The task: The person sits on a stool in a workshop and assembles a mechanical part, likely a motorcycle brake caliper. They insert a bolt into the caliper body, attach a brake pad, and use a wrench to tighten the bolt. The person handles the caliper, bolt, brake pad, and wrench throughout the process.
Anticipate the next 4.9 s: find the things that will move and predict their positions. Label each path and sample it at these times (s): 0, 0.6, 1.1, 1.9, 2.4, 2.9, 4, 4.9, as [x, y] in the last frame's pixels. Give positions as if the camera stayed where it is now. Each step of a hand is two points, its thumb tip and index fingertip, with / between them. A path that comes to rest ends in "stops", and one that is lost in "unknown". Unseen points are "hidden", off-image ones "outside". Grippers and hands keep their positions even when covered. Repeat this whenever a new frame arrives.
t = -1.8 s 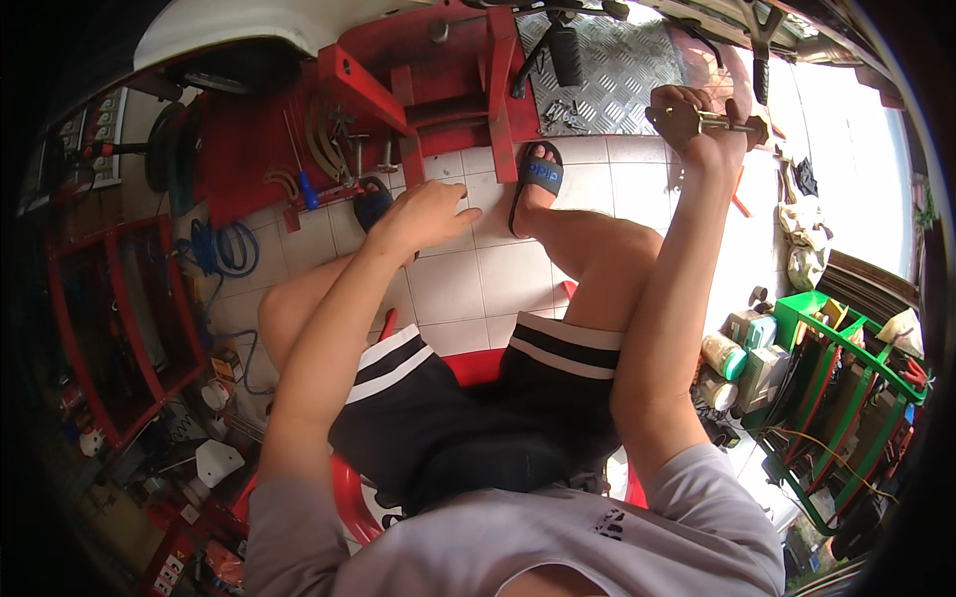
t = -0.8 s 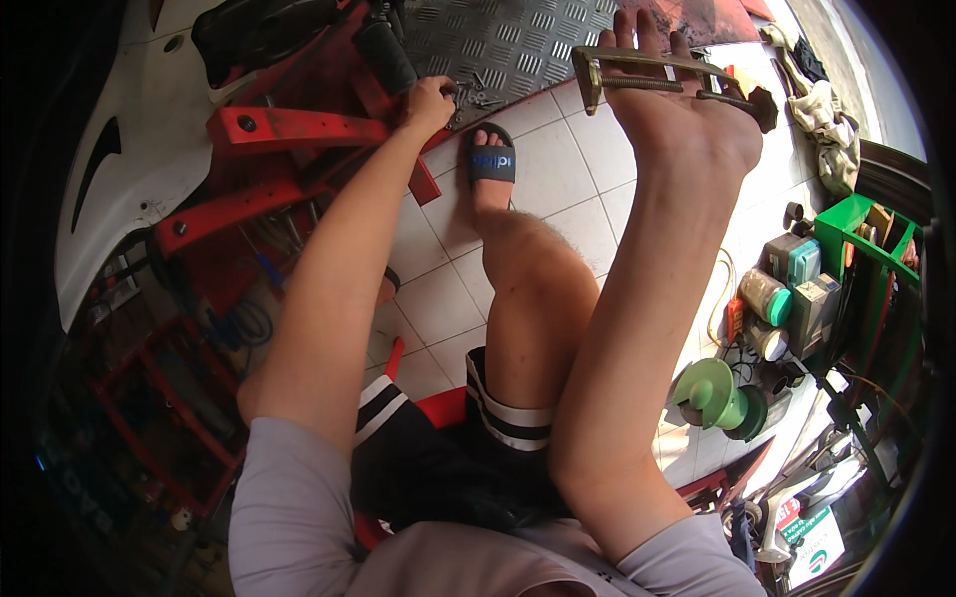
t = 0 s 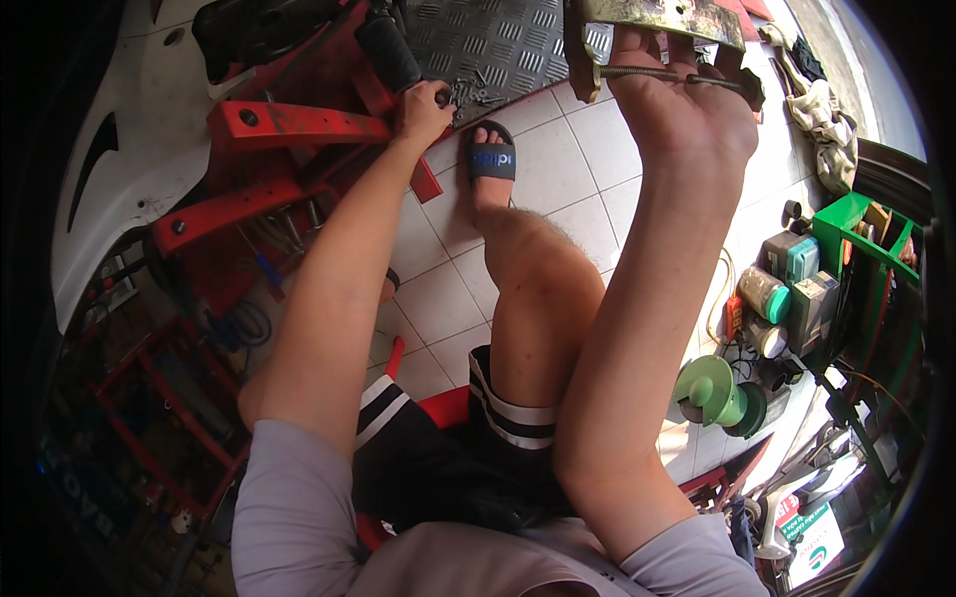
brass-colored metal caliper bracket: [662, 30] [651, 44] [648, 45] [646, 46] [642, 45] [674, 43] [269, 204] [279, 178]
small silver bolt: hidden hidden hidden hidden [467, 80] [466, 97] [242, 238] [254, 241]
left hand: [450, 105]/[447, 92] [443, 96]/[441, 92] [446, 91]/[441, 86] [454, 91]/[453, 82] [467, 85]/[465, 74] [473, 100]/[470, 93] [248, 244]/[243, 239] [264, 248]/[251, 242]
right hand: [751, 64]/outside [737, 43]/outside [729, 34]/outside [726, 30]/outside [722, 22]/outside [728, 12]/outside [267, 225]/[262, 203] [277, 219]/[262, 182]

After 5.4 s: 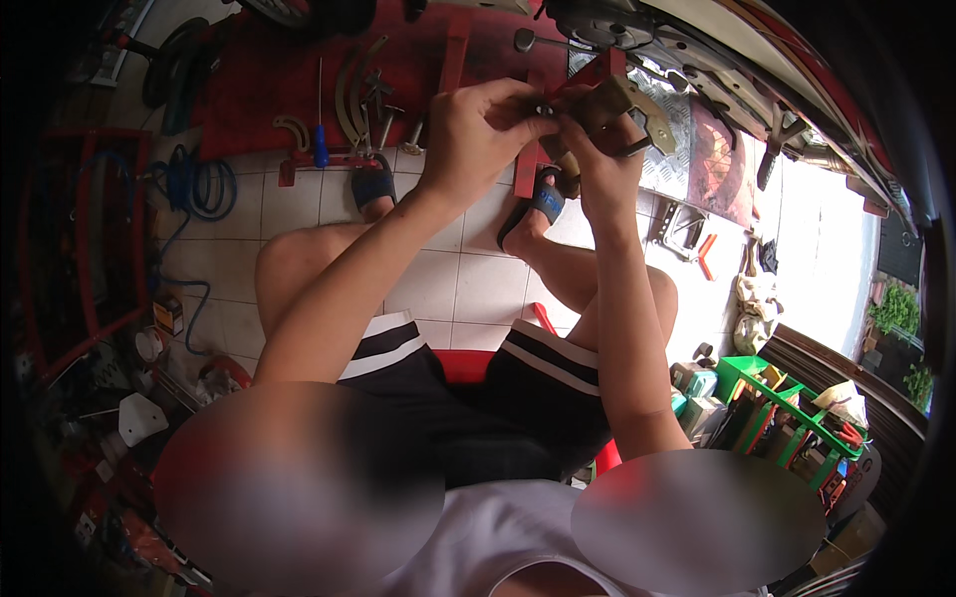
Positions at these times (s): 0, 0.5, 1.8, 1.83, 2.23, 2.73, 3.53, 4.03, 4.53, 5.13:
brass-colored metal caliper bracket: [600, 115] [596, 117] [599, 115] [597, 114] [580, 119] [526, 121] [548, 121] [543, 131] stops
small silver bolt: [544, 110] [552, 121] [570, 112] [568, 111] [549, 110] [483, 122] [514, 121] [530, 130] stops
curved brake pad: [372, 82] [372, 82] [379, 89] [374, 90] [363, 88] [461, 108] [508, 118] [526, 121] stops
left hand: [550, 123]/[543, 99] [548, 116]/[541, 115] [375, 89]/[365, 84] [371, 85]/[361, 80] [357, 95]/[353, 88] [459, 111]/[459, 101] [507, 127]/[502, 108] [517, 130]/[521, 112] [517, 133]/[513, 124] [521, 127]/[516, 124]
right hand: [563, 122]/[573, 90] [554, 127]/[560, 104] [577, 117]/[571, 103] [576, 117]/[569, 103] [558, 117]/[551, 102] [496, 129]/[489, 118] [520, 124]/[541, 105] [577, 97]/[548, 93] [568, 97]/[539, 101] [549, 112]/[545, 101]

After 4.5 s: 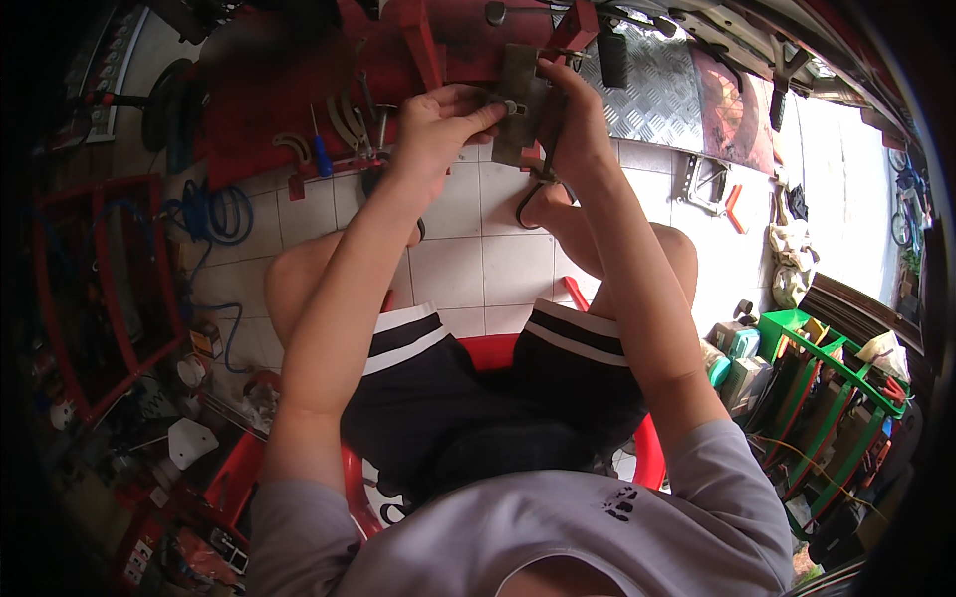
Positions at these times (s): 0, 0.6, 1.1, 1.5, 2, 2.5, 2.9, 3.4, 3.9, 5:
brass-colored metal caliper bracket: [518, 106] [525, 102] [525, 100] [529, 99] [534, 97] [529, 99] [521, 79] hidden hidden [558, 99]
curved brake pad: [494, 101] [491, 95] [483, 96] [489, 104] [494, 109] [491, 112] [470, 98] hidden hidden [530, 121]
left hand: [500, 107]/[496, 99] [503, 100]/[499, 98] [498, 102]/[485, 96] [506, 102]/[503, 88] [508, 104]/[514, 86] [508, 106]/[508, 86] [489, 97]/[494, 76] [480, 88]/[485, 64] [481, 95]/[486, 67] [530, 124]/[542, 99]
right hand: [545, 60]/[518, 71] [528, 80]/[524, 69] [517, 87]/[512, 62] [521, 82]/[517, 62] [524, 80]/[517, 66] [518, 82]/[511, 71] [517, 78]/[513, 64] [536, 85]/[543, 57] [527, 83]/[531, 64] [559, 85]/[548, 77]

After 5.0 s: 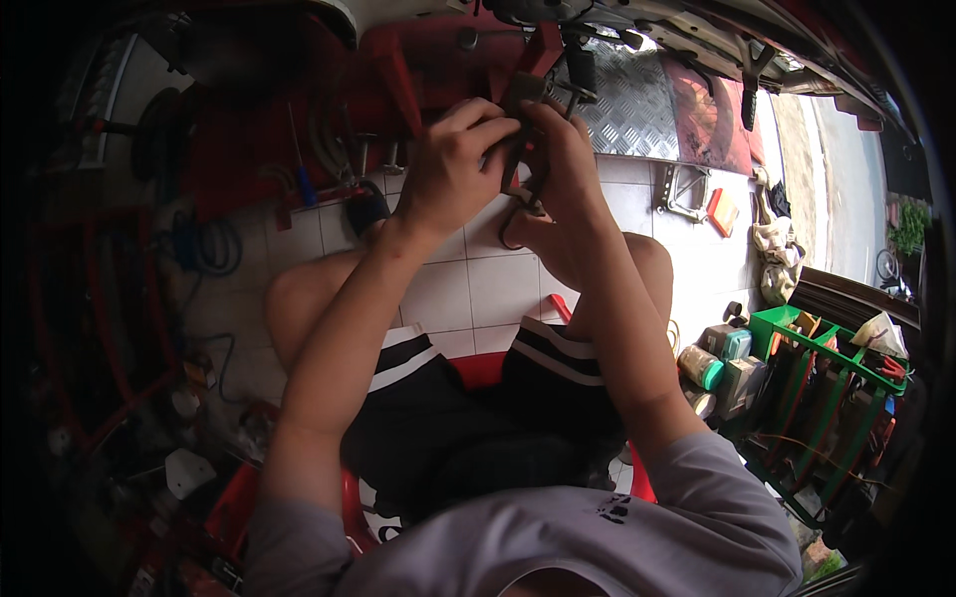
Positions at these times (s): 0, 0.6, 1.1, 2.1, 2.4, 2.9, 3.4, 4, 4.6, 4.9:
brass-colored metal caliper bracket: [527, 119] [528, 117] [518, 125] [530, 106] [534, 102] [529, 100] [533, 101] [532, 97] [489, 112] [492, 165]
curved brake pad: [500, 143] [505, 133] [499, 131] [489, 125] [487, 123] [497, 139] [486, 126] [492, 141] [441, 124] [460, 145]
left hand: [501, 146]/[511, 121] [499, 140]/[513, 118] [496, 138]/[509, 122] [501, 130]/[502, 118] [501, 124]/[495, 113] [491, 140]/[499, 126] [499, 126]/[495, 120] [498, 128]/[497, 130] [442, 93]/[452, 115] [462, 137]/[456, 162]
right hand: [528, 106]/[517, 99] [532, 100]/[522, 97] [534, 96]/[518, 100] [525, 89]/[513, 92] [519, 89]/[509, 93] [517, 90]/[511, 97] [521, 89]/[513, 95] [514, 94]/[510, 99] [490, 147]/[470, 94] [481, 152]/[475, 138]

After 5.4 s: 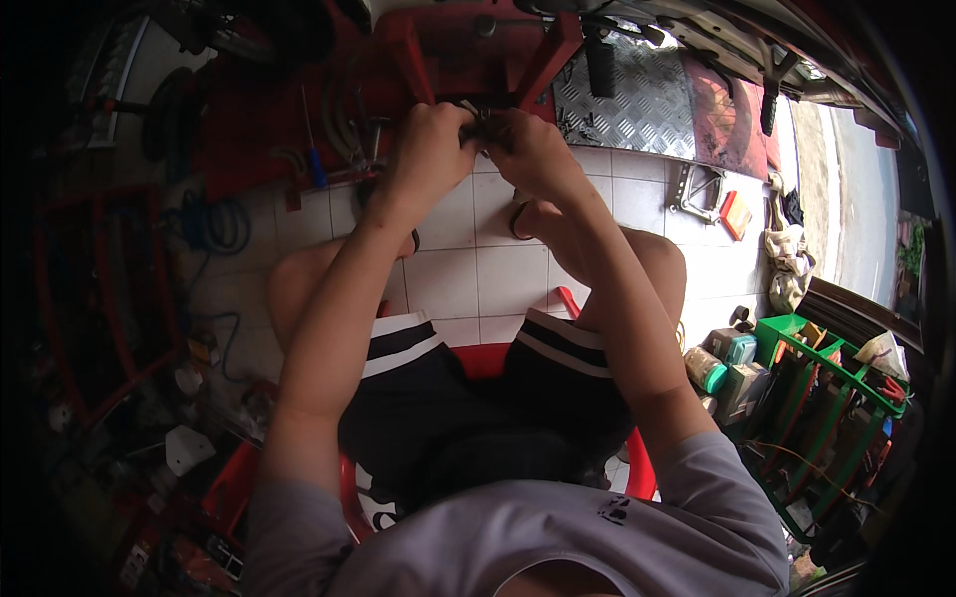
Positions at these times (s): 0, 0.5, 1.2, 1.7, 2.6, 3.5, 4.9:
brass-colored metal caliper bracket: [493, 137] [496, 122] [509, 139] [506, 122] [474, 99] [460, 106] [442, 75]
curved brake pad: [469, 125] [472, 111] [482, 107] [485, 104] hidden hidden hidden
left hand: [476, 133]/[478, 128] [479, 120]/[481, 113] [495, 109]/[491, 109] [499, 109]/[497, 110] [477, 101]/[490, 110] [464, 121]/[472, 127] [452, 102]/[459, 113]
right hand: [490, 143]/[494, 126] [497, 130]/[493, 103] [514, 112]/[509, 123] [518, 109]/[518, 117] [505, 111]/[520, 107] [492, 131]/[500, 123] [489, 122]/[484, 108]

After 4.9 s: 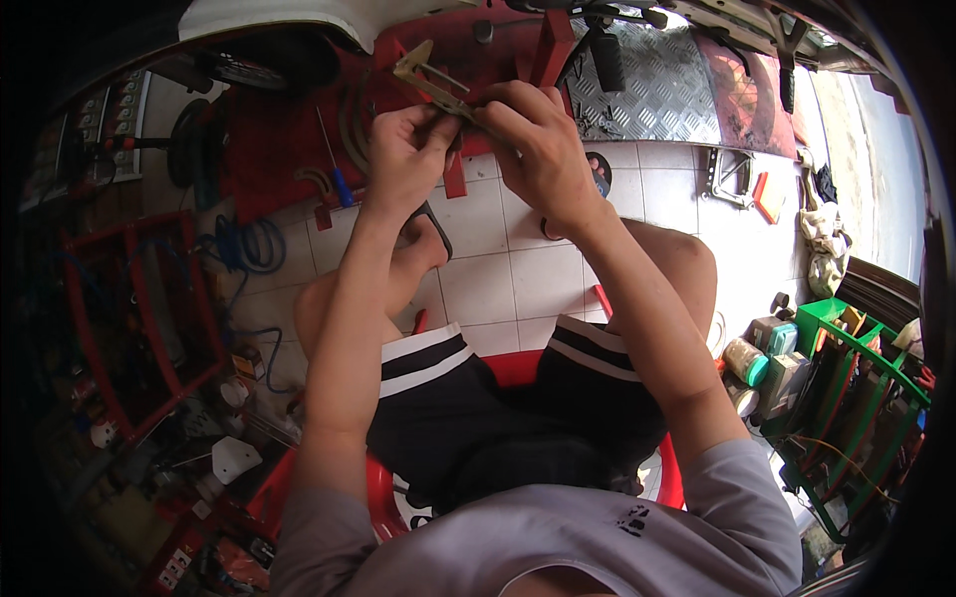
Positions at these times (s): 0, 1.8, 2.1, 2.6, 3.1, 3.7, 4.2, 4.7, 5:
brass-colored metal caliper bracket: [441, 93] [504, 105] [498, 99] [529, 93] [496, 125] [491, 102] [489, 112] [494, 107] [499, 108]
small silver bolt: hidden [516, 100] [514, 98] [540, 92] [511, 126] [506, 105] [506, 115] [507, 113] hidden
silver wrench: [369, 166] [369, 166] [369, 166] [383, 157] [330, 140] [332, 197] [360, 222] [346, 199] [391, 173]
left hand: [456, 119]/[465, 128] [463, 104]/[493, 117] [415, 164]/[417, 165] [390, 168]/[397, 179] [352, 124]/[345, 122] [464, 127]/[460, 117] [490, 140]/[482, 137] [453, 117]/[461, 114] [394, 102]/[408, 102]
right hand: [495, 135]/[486, 124] [514, 124]/[507, 96] [517, 120]/[510, 99] [544, 113]/[535, 102] [523, 141]/[524, 128] [525, 136]/[511, 117] [520, 151]/[516, 138] [523, 146]/[509, 122] [527, 139]/[512, 118]

